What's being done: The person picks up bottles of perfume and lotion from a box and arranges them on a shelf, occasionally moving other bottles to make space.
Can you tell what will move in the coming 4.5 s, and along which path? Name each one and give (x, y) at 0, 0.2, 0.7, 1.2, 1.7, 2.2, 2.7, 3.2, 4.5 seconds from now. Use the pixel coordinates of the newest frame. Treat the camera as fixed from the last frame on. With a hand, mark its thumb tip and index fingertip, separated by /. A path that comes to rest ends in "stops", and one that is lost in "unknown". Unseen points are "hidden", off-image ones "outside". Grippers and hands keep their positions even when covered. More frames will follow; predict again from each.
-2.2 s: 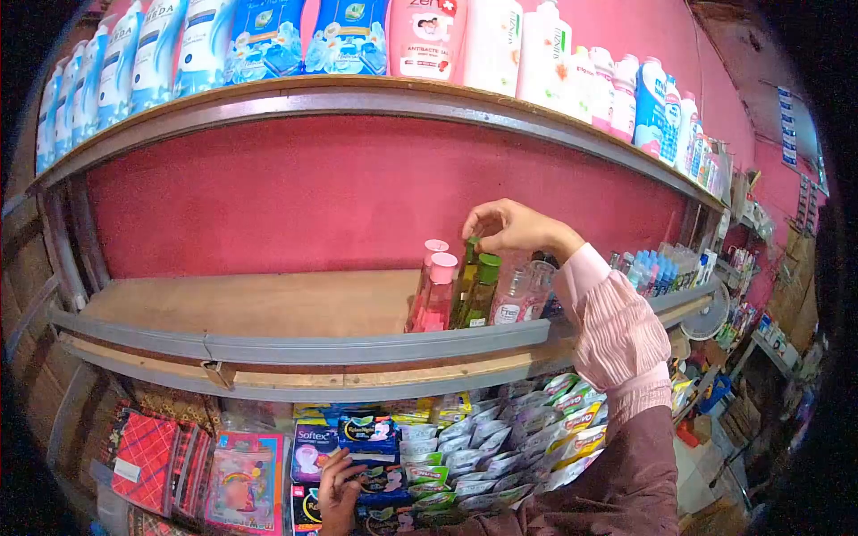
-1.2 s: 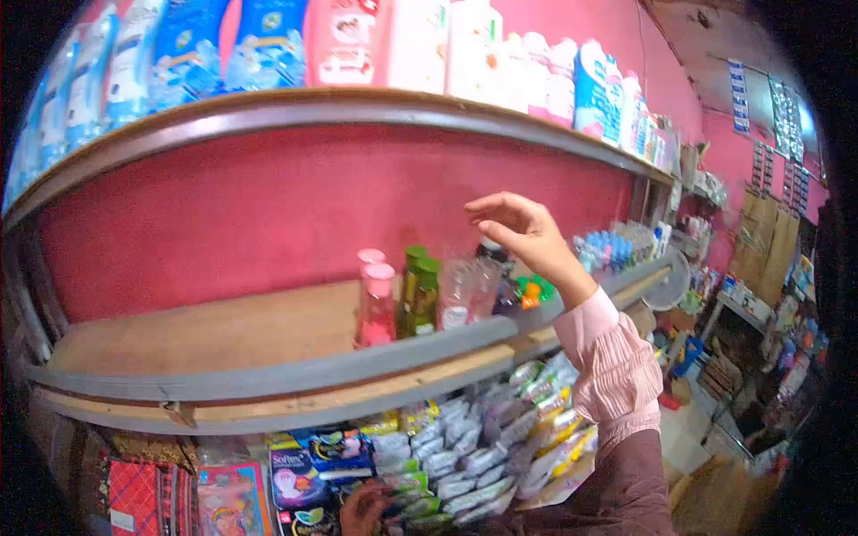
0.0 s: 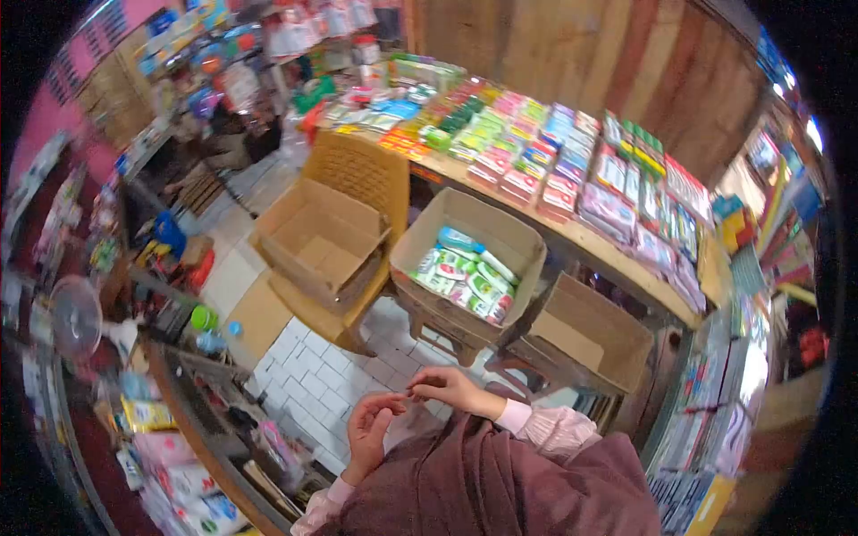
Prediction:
red perfume bottle: hidden hidden hidden hidden hidden hidden hidden (440, 240) (383, 291)
left hand: (387, 410)/(392, 396) (368, 355)/(375, 347) (393, 278)/(400, 273) (404, 258)/(408, 256) (407, 260)/(411, 260) (415, 255)/(418, 255) (423, 250)/(427, 249) (443, 253)/(433, 236) (396, 289)/(387, 288)
right hand: (417, 389)/(409, 388) (387, 355)/(383, 352) (459, 276)/(456, 273) (432, 272)/(434, 269) (428, 271)/(428, 271) (457, 309)/(449, 295) (463, 289)/(466, 279) (443, 235)/(440, 227) (458, 279)/(454, 272)

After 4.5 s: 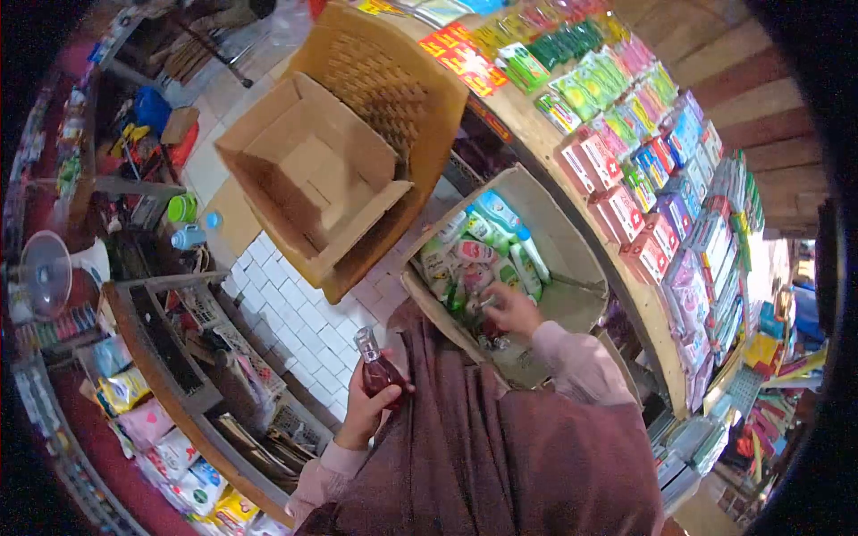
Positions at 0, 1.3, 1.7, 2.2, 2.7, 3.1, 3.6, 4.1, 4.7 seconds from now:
red perfume bottle: (379, 373) outside outside outside hidden outside outside stops
green perfume bottle: (480, 311) outside outside outside outside outside outside outside outside
left hand: (398, 387)/(387, 354) outside outside outside outside outside outside outside outside
right hand: (487, 311)/(485, 297) outside outside unknown

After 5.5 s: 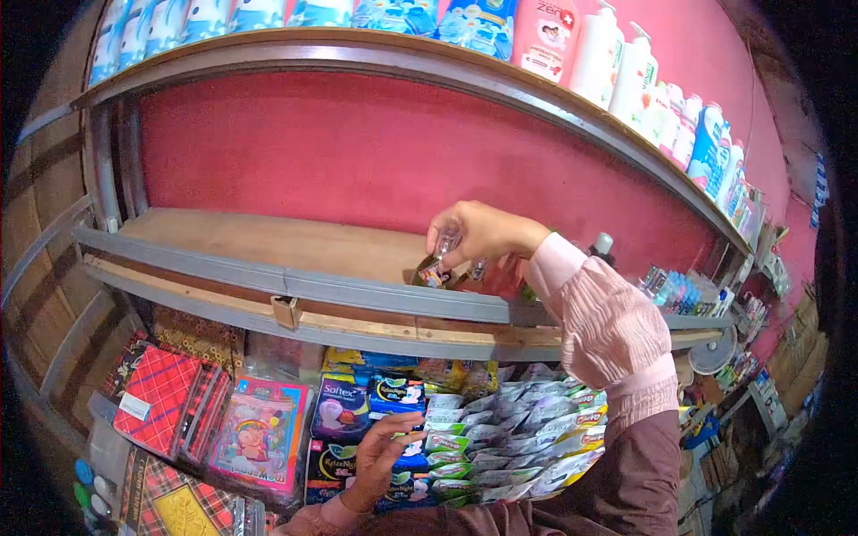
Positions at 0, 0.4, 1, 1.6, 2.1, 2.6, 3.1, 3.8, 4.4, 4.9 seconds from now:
left hand: (402, 441)/(410, 428) (389, 440)/(397, 428) (396, 447)/(402, 432) (444, 463)/(450, 452) outside unknown
right hand: (446, 266)/(436, 251) (438, 276)/(431, 263) (443, 284)/(431, 265) (609, 318)/(610, 284) outside unknown

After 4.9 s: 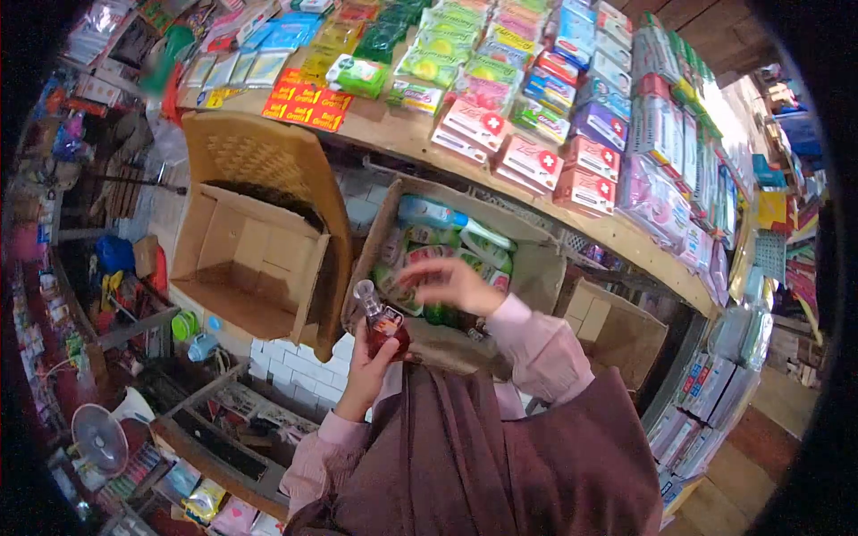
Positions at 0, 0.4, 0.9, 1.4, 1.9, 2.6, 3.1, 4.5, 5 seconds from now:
red perfume bottle: (383, 327) (363, 360) (353, 422) outside outside outside outside outside outside
green perfume bottle with round red tag: (437, 311) (437, 311) (439, 306) (371, 471) outside outside outside outside outside
left hand: (393, 338)/(383, 314) (373, 367)/(367, 345) (365, 431)/(353, 403) outside/(376, 521) outside outside outside outside outside
right hand: (415, 297)/(402, 279) (449, 303)/(455, 285) (452, 307)/(456, 293) (389, 459)/(369, 457) outside outside unknown

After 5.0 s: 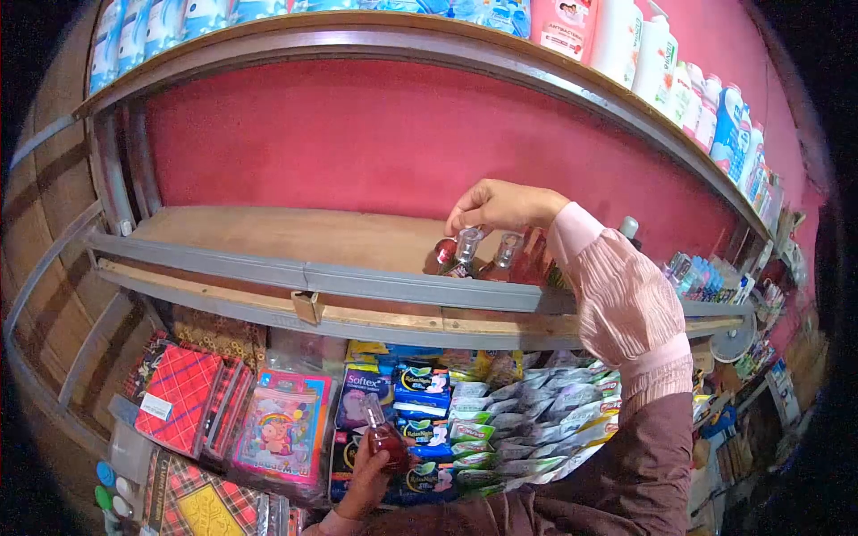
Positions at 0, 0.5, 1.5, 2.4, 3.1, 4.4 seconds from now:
red perfume bottle: (385, 442) (408, 440) (411, 240) (418, 256) (410, 252) hidden
green perfume bottle with round red tag: (446, 253) (427, 271) hidden hidden hidden hidden
left hand: (384, 450)/(387, 429) (411, 453)/(414, 421) (415, 429)/(368, 373) (410, 435)/(395, 395) (411, 439)/(404, 407) unknown
right hand: (455, 226)/(452, 236) (393, 393)/(370, 359) (445, 200)/(432, 176) (418, 256)/(419, 242) (411, 256)/(398, 222) unknown

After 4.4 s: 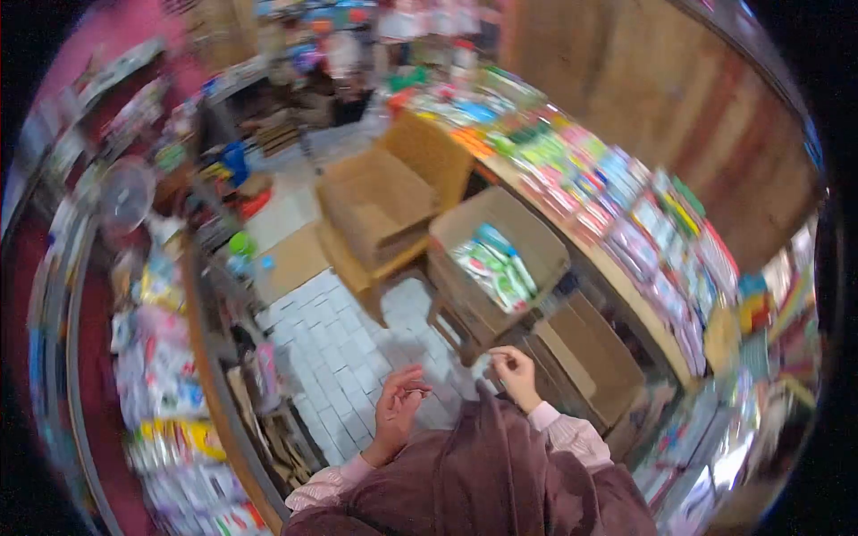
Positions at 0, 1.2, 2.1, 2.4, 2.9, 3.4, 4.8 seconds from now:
red perfume bottle: hidden hidden (485, 227) (467, 238) (438, 240) (363, 317) hidden
left hand: (419, 396)/(418, 373) (446, 229)/(449, 225) (482, 235)/(480, 232) (469, 238)/(469, 242) (441, 238)/(439, 242) (362, 317)/(368, 316) unknown
right hand: (496, 359)/(492, 354) (486, 307)/(489, 306) (502, 222)/(493, 218) (498, 269)/(488, 273) (490, 338)/(490, 336) (483, 221)/(473, 220) unknown

